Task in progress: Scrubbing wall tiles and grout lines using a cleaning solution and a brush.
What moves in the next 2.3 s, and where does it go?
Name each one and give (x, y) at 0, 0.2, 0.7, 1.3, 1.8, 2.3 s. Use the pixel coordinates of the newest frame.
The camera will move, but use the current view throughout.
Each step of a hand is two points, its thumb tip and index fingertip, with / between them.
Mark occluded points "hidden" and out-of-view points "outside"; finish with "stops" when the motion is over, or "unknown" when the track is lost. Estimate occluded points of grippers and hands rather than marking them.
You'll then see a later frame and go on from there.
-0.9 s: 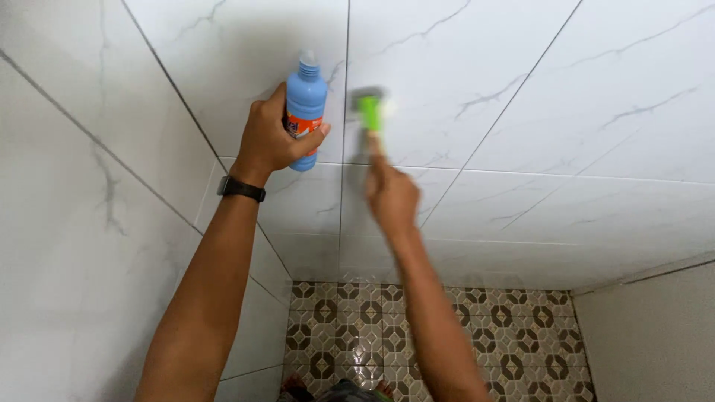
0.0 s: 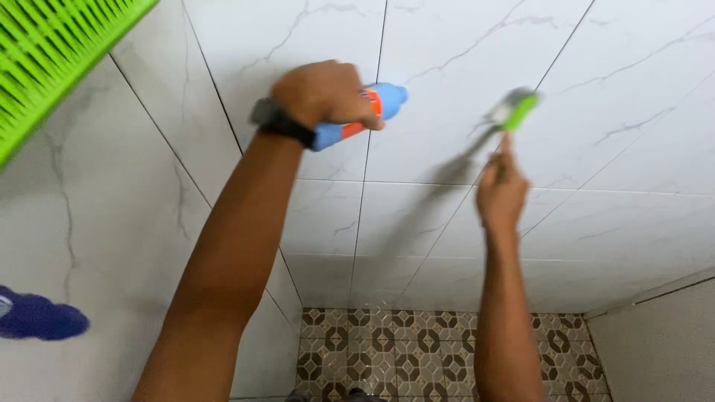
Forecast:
blue cleaning solution bottle with orange label: (357, 114) (341, 102) (328, 110) (334, 117) (340, 105) (335, 111)
green scrub brush: (508, 132) (492, 128) (550, 165) (398, 145) (385, 202) (382, 224)
left hand: (372, 134)/(346, 110) (364, 120)/(337, 104) (351, 118)/(328, 89) (357, 121)/(340, 105) (363, 108)/(347, 90) (358, 117)/(341, 101)
right hand: (495, 160)/(507, 134) (476, 151)/(491, 130) (532, 174)/(542, 158) (392, 176)/(401, 146) (379, 225)/(386, 200) (376, 242)/(384, 217)

